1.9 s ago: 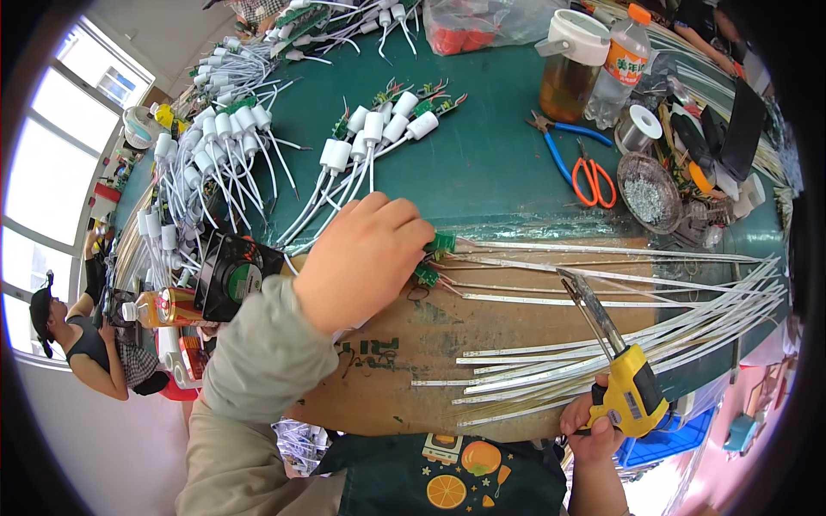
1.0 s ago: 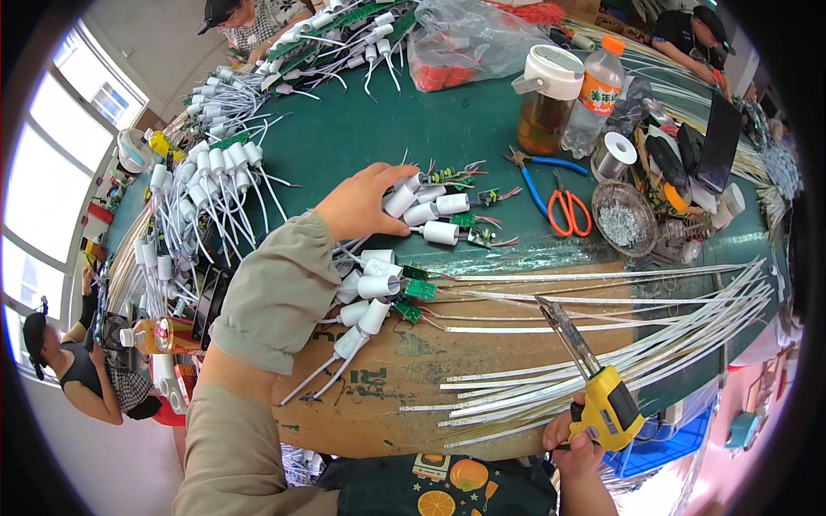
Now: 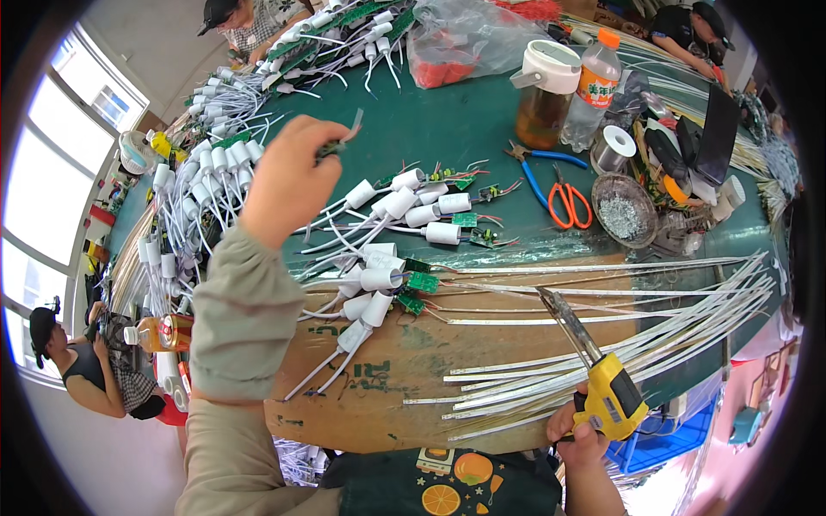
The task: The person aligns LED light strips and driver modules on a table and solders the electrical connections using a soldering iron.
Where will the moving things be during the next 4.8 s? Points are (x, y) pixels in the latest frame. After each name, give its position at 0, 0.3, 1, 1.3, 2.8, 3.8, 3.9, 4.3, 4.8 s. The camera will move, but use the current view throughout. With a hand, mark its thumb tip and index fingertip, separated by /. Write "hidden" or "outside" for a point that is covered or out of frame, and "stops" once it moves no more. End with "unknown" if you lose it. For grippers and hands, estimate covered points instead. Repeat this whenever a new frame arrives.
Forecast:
yellow soldering iron gun: (607, 383) (611, 380) (609, 382) (610, 381) (600, 383) (542, 399) stops
white LED driver module: (323, 152) (308, 394) hidden hidden (397, 392) stops
white LED light strip: (552, 361) (552, 361) (554, 356) (559, 322) (566, 326) stops
left hand: (332, 157)/(340, 137) (355, 361)/(354, 342) (452, 413)/(469, 402) (444, 383)/(460, 373) (428, 352)/(445, 341) (425, 344)/(440, 336) stops
right hand: (578, 428)/(579, 380) (582, 429)/(579, 377) (577, 429)/(579, 378) (579, 430)/(579, 377) (572, 432)/(573, 383) (519, 449)/(527, 415) (521, 447)/(528, 416) (522, 445)/(525, 412) (525, 447)/(530, 406)

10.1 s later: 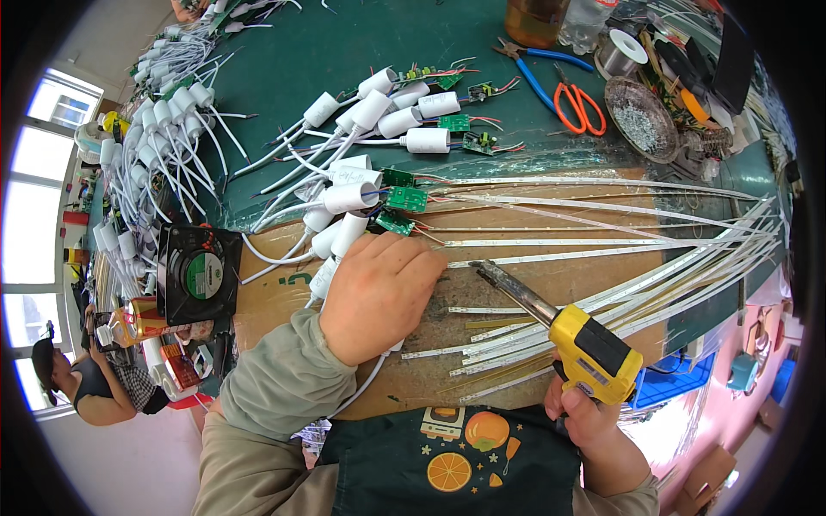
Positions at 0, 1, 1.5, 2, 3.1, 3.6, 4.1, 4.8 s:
yellow soldering iron gun: (580, 337) (579, 338) (574, 336) (574, 335) (613, 319) (620, 308) stops
right hand: (565, 398)/(560, 349) (559, 401)/(555, 357) (554, 398)/(552, 352) (557, 395)/(553, 349) (591, 384)/(580, 329) (598, 367)/(596, 315) stops

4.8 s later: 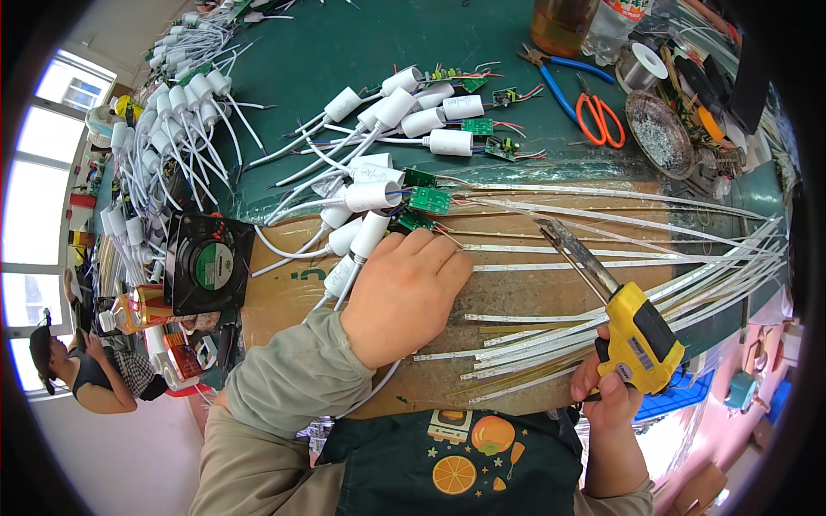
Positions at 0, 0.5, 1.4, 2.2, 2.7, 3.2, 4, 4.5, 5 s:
yellow soldering iron gun: (632, 319) (635, 319) (637, 328) (642, 338) (640, 338) (640, 337) (650, 334) (645, 335) (628, 334)
white LED driver module: (401, 353) (402, 354) (398, 358) (394, 161) (376, 174) stops
white LED driver module: (394, 107) (394, 107) (394, 107) (394, 107) (400, 104) hidden hidden (389, 307) (378, 304)
white LED light strip: (603, 263) (606, 264) (611, 264) (642, 227) (642, 227) (642, 227) (642, 227) (642, 227) hidden
white LED light strip: hidden hidden hidden hidden hidden hidden hidden (610, 319) (627, 305)
left hand: (449, 282)/(461, 267) (450, 279)/(461, 267) (449, 282)/(461, 264) (378, 209)/(404, 169) (415, 110)/(412, 85) (443, 88)/(449, 81) (437, 341)/(453, 332) (472, 356)/(484, 343) (466, 336)/(470, 325)
right hand: (605, 383)/(601, 325) (608, 379)/(604, 323) (607, 385)/(603, 325) (612, 390)/(607, 331) (610, 394)/(604, 331) (609, 393)/(604, 330) (614, 395)/(611, 331) (609, 396)/(609, 330) (587, 393)/(592, 333)

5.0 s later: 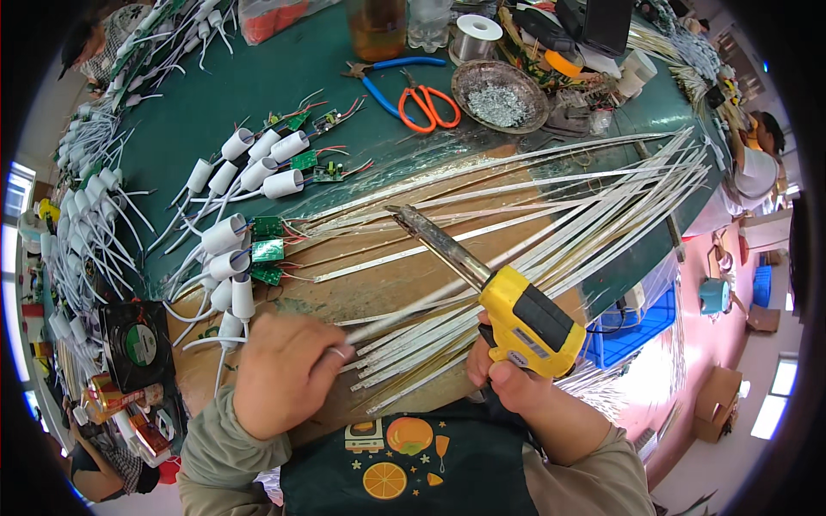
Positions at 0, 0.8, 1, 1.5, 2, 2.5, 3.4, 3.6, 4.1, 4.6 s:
white LED light strip: (465, 284) (458, 262) (447, 267) (462, 261) stops
left hand: (342, 353)/(338, 342) (342, 336)/(340, 318) (351, 357)/(342, 338) (359, 365)/(354, 349) (369, 387)/(372, 373) (358, 348)/(354, 323) (355, 336)/(353, 322) stops
right hand: (486, 375)/(479, 314) (505, 372)/(494, 308) (500, 372)/(493, 305) (482, 376)/(477, 312) (493, 375)/(486, 307) (496, 376)/(488, 306) (495, 373)/(487, 305) (495, 373)/(487, 305) (485, 369)/(479, 307) (482, 368)/(479, 306)

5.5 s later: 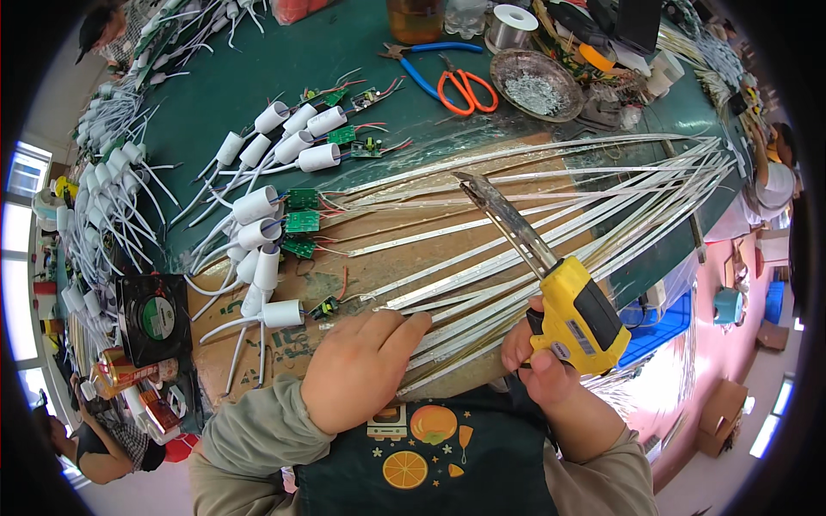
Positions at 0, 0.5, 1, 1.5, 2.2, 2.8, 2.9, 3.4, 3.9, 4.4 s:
yellow soldering iron gun: (570, 295) (565, 292) (575, 289) (578, 289) (579, 291) (525, 352) (525, 351) (522, 352) (525, 350) (529, 347)
white LED driver module: (284, 313) (284, 313) (265, 315) (267, 315) (269, 318) stops
left hand: (403, 348)/(423, 319) (396, 345)/(409, 328) (357, 315)/(360, 288) (345, 315)/(354, 301) (348, 316)/(354, 300) (345, 320)/(355, 303) stops
right hand: (537, 364)/(529, 294) (529, 357)/(525, 290) (540, 353)/(533, 287) (544, 352)/(537, 287) (549, 354)/(541, 289) (505, 422)/(498, 377) (503, 425)/(499, 378) (501, 416)/(501, 366) (504, 413)/(504, 361) (513, 412)/(504, 359)

